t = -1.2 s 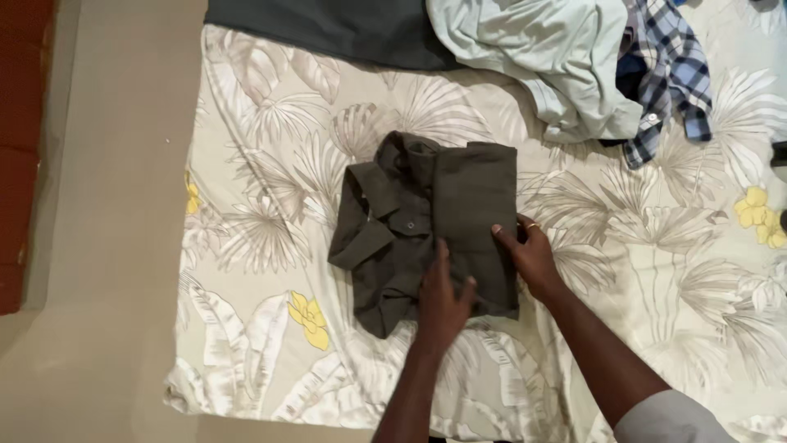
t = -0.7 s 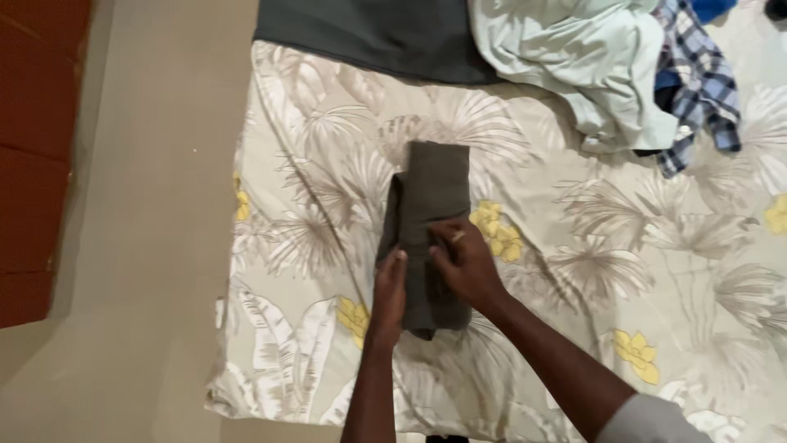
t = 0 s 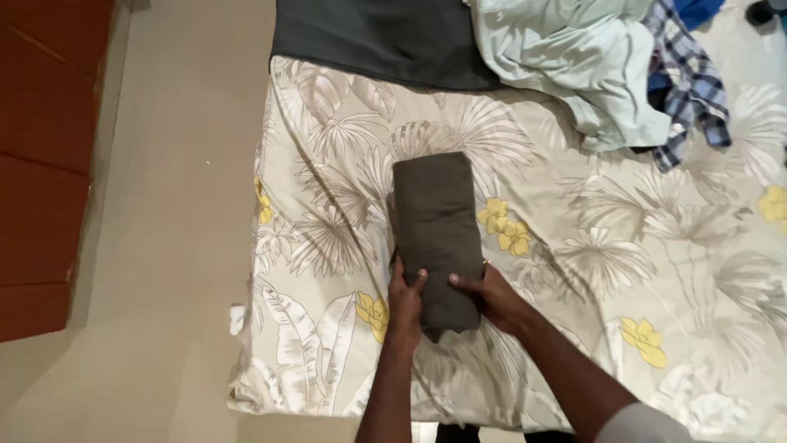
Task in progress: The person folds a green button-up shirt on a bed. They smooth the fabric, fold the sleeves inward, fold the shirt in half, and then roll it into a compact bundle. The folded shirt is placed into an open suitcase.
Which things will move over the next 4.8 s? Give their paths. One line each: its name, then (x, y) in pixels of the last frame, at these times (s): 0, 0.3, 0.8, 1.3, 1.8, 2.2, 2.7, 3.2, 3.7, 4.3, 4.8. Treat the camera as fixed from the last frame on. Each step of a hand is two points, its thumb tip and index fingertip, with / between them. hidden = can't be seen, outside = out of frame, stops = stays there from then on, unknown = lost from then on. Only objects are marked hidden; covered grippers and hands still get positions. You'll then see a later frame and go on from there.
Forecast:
dark olive green button-up shirt: (438, 244) (493, 309) outside outside outside outside outside outside outside outside outside
left hand: (426, 270)/(411, 249) (463, 327)/(459, 303) (664, 439)/(625, 394) outside outside outside outside outside outside outside outside
right hand: (452, 276)/(449, 261) (519, 372)/(515, 325) outside outside outside outside outside outside outside outside outside

